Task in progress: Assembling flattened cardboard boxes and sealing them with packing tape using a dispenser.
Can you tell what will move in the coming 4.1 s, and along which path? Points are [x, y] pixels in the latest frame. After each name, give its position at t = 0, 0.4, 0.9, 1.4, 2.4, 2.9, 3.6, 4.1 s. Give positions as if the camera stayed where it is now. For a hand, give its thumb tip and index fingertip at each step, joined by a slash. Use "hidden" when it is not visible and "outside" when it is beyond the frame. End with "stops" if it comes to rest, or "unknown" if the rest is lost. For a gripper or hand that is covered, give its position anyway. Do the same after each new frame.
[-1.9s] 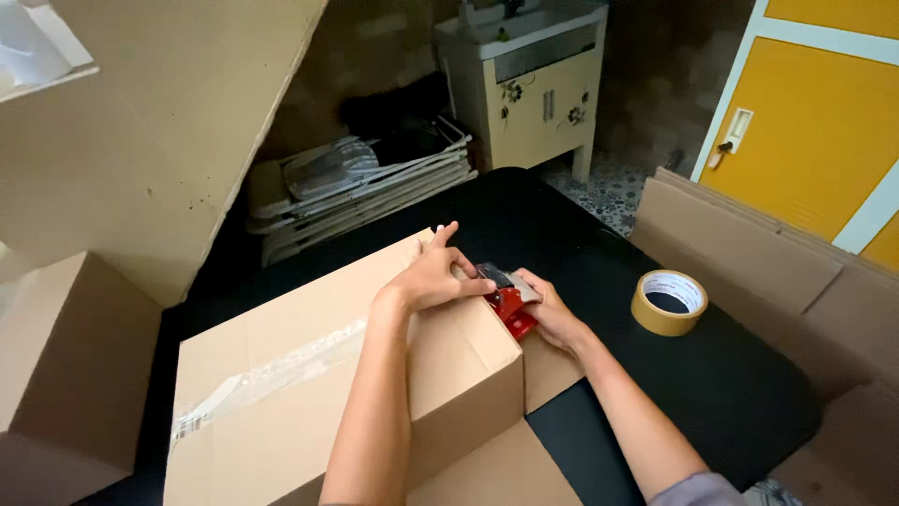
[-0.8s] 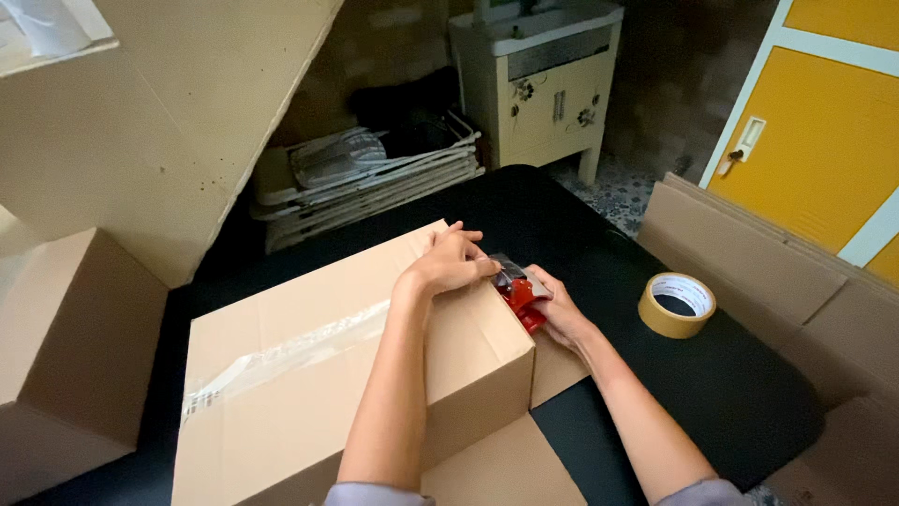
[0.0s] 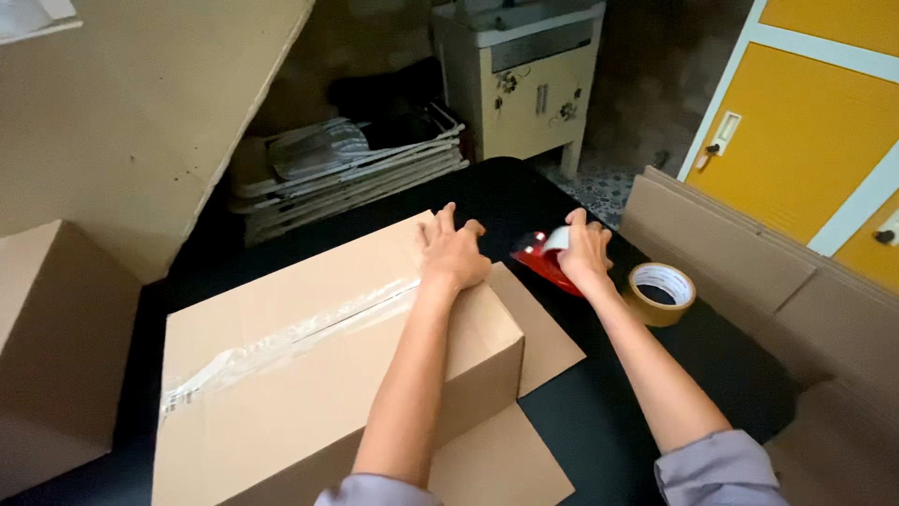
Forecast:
brown cardboard box: [341, 363] [355, 361] [355, 362] [361, 363] [333, 333] [323, 309] [339, 322] [335, 356]
red tape dispenser: [551, 257] [541, 303] stops
left hand: [478, 263]/[485, 237] [471, 225]/[460, 204] [433, 282]/[421, 249] [304, 336]/[300, 295] [302, 226]/[284, 233] [296, 209]/[270, 221] [321, 268]/[293, 241] [336, 365]/[281, 306]
right hand: [562, 252]/[567, 223] [552, 264]/[562, 218] [419, 240]/[428, 214] [400, 287]/[408, 252] [327, 459]/[307, 339] [376, 412]/[323, 366] [310, 242]/[311, 171] [213, 260]/[310, 252]

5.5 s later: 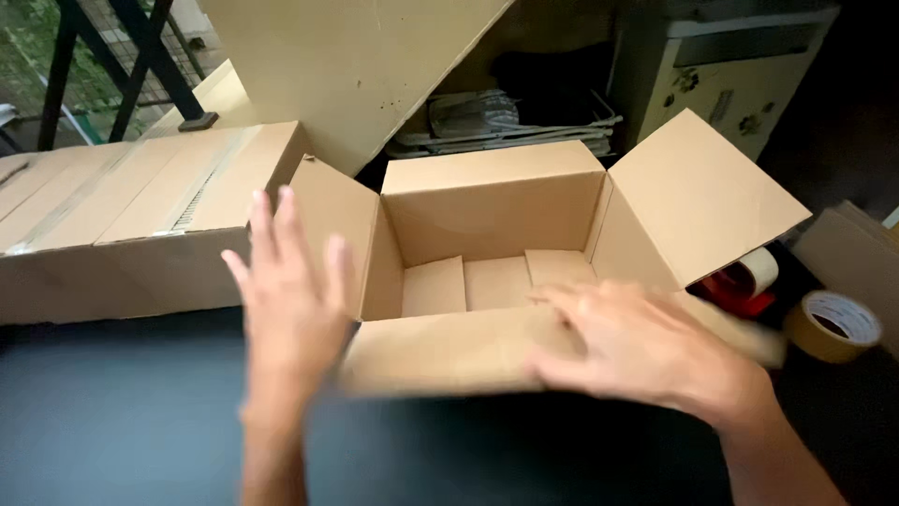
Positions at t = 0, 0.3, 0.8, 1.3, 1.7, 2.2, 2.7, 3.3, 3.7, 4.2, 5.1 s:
left hand: [333, 240]/[286, 185] [281, 184]/[240, 171] [410, 170]/[401, 175] [415, 210]/[384, 196] [415, 211]/[384, 195] [401, 220]/[390, 204] [361, 330]/[395, 289] [371, 275]/[386, 270] [378, 280]/[350, 252] [427, 204]/[409, 190] [467, 140]/[444, 123]
right hand: [532, 338]/[545, 307] [511, 335]/[531, 288] [524, 303]/[524, 296] [618, 261]/[617, 196] [773, 227]/[758, 194] [675, 262]/[641, 264] [659, 302]/[644, 271] [659, 256]/[659, 287] [652, 257]/[659, 213] [518, 256]/[524, 216] [506, 256]/[532, 184]

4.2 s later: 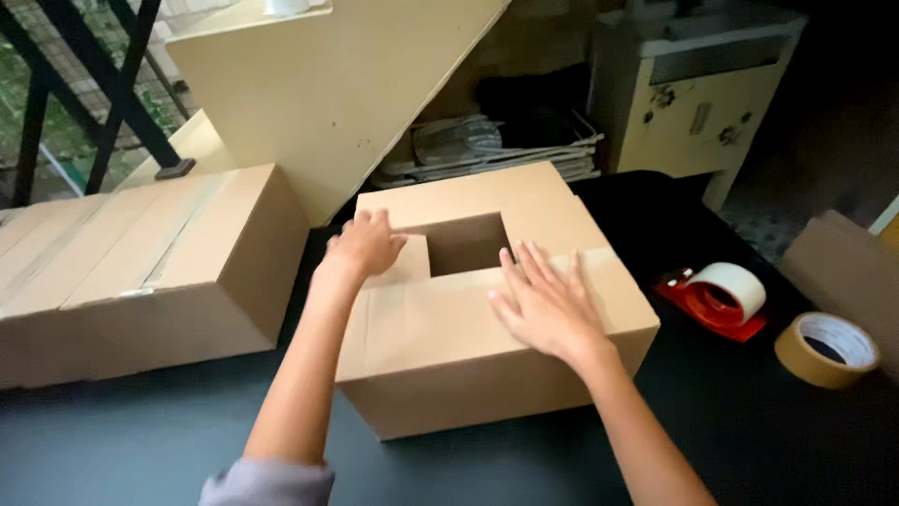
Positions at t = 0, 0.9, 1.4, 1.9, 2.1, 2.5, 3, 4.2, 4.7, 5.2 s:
brown cardboard box: [485, 306] [488, 298] [485, 315] [480, 318] [482, 316] [482, 317] [476, 328] stops
red tape dispenser: [716, 299] [716, 299] [716, 299] [716, 299] [716, 299] [716, 299] [716, 299] [578, 202] [503, 239] [476, 222]
left hand: [404, 244]/[386, 230] [440, 178]/[416, 162] [455, 292]/[447, 261] [454, 300]/[450, 268] [451, 298]/[430, 265] [448, 293]/[405, 271] [533, 296]/[518, 260] [498, 288]/[472, 263] [433, 235]/[433, 251] [419, 247]/[421, 250]
right hand: [495, 299]/[500, 254] [480, 302]/[504, 225] [482, 298]/[508, 254] [499, 290]/[505, 263] [521, 277]/[557, 248] [538, 274]/[559, 249] [577, 276]/[569, 236] [623, 213]/[616, 148] [536, 237]/[551, 191] [506, 204]/[492, 154]

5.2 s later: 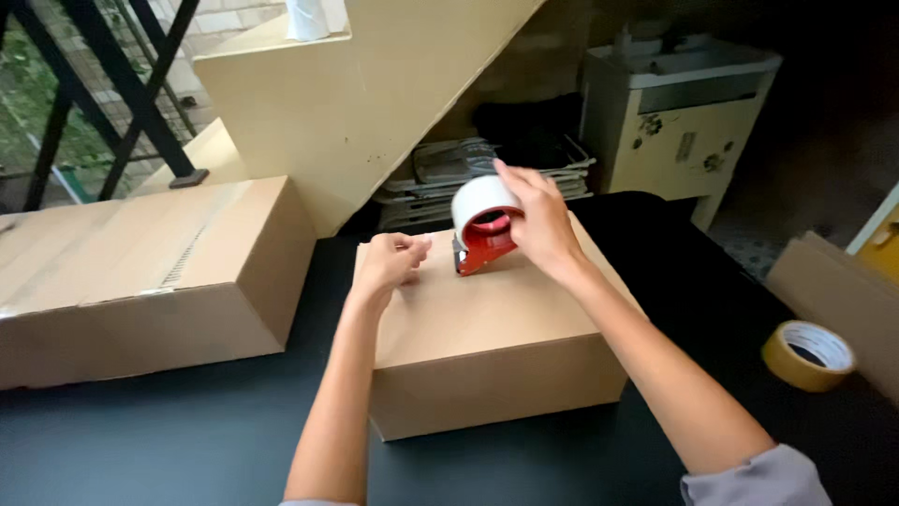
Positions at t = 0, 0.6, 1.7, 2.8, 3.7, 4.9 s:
red tape dispenser: [485, 225] [385, 253] [359, 268] [361, 270] [450, 253] [643, 274]
left hand: [428, 251]/[429, 254] [324, 276]/[328, 291] [348, 306]/[352, 313] [300, 282]/[372, 266] [393, 323]/[325, 261] [403, 317]/[357, 255]
right hand: [509, 212]/[498, 167] [404, 255]/[398, 219] [386, 273]/[373, 232] [386, 274]/[375, 232] [474, 260]/[452, 214] [624, 286]/[662, 251]

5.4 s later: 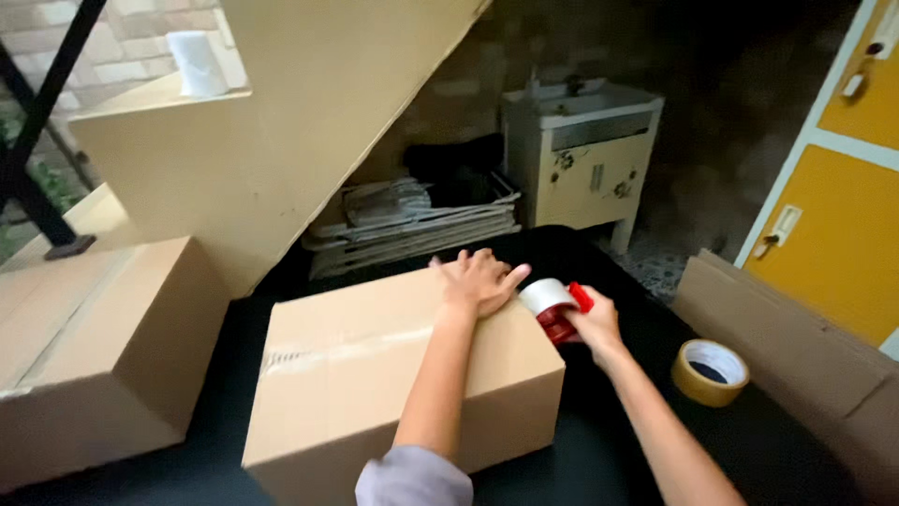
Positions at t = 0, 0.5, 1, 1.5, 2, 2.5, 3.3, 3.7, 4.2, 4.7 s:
brown cardboard box: [405, 377] [400, 379] [391, 392] [394, 393] [391, 393] [389, 393] [393, 388] stops
red tape dispenser: [555, 309] [566, 327] [556, 333] [584, 319] [564, 336] [561, 335] [553, 329] stops
left hand: [529, 262]/[515, 259] [523, 266]/[506, 281] [531, 269]/[505, 274] [547, 272]/[513, 255] [541, 271]/[515, 262] [529, 272]/[512, 278] [541, 313]/[526, 309] [538, 317]/[524, 311] stops
right hand: [557, 303]/[561, 284] [568, 331]/[588, 327] [568, 340]/[542, 305] [591, 328]/[579, 303] [552, 356]/[553, 315] [563, 350]/[541, 317] [548, 348]/[534, 312] [551, 352]/[532, 328] stops

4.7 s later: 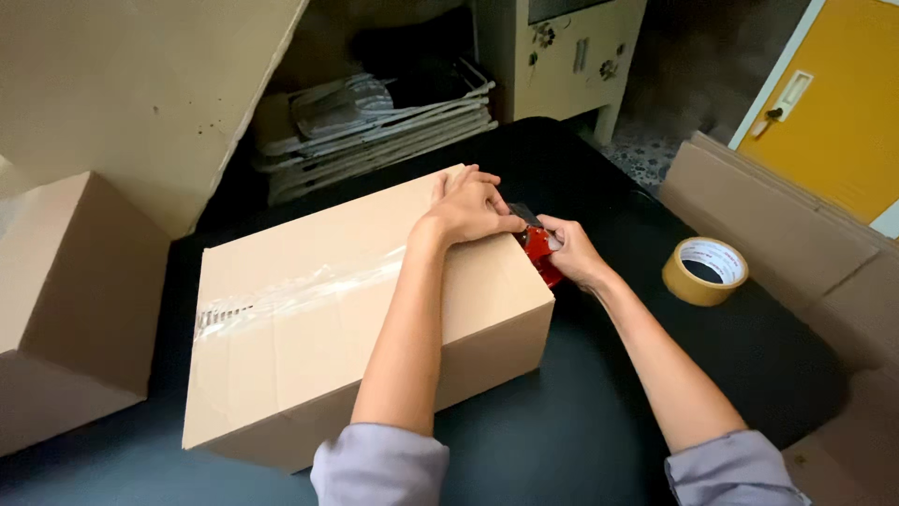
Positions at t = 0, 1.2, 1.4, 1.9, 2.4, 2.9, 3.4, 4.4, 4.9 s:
brown cardboard box: [368, 315] [373, 315] [371, 315] [374, 313] [374, 314] [386, 313] [387, 310] [401, 296] [401, 298]
red tape dispenser: [537, 246] [538, 247] [539, 248] [541, 244] [556, 252] [585, 274] stops
left hand: [526, 228]/[512, 220] [528, 227]/[519, 220] [527, 230]/[520, 221] [517, 217]/[518, 221] [511, 210]/[509, 206] [515, 211]/[499, 173] [473, 164]/[468, 168] [278, 277]/[276, 247] [264, 275]/[253, 249]
right hand: [534, 254]/[518, 232] [531, 255]/[520, 239] [531, 256]/[523, 242] [535, 255]/[529, 243] [567, 251]/[549, 223] [578, 270]/[544, 223] [498, 217]/[490, 196] [431, 212]/[446, 197] [433, 232]/[448, 195]

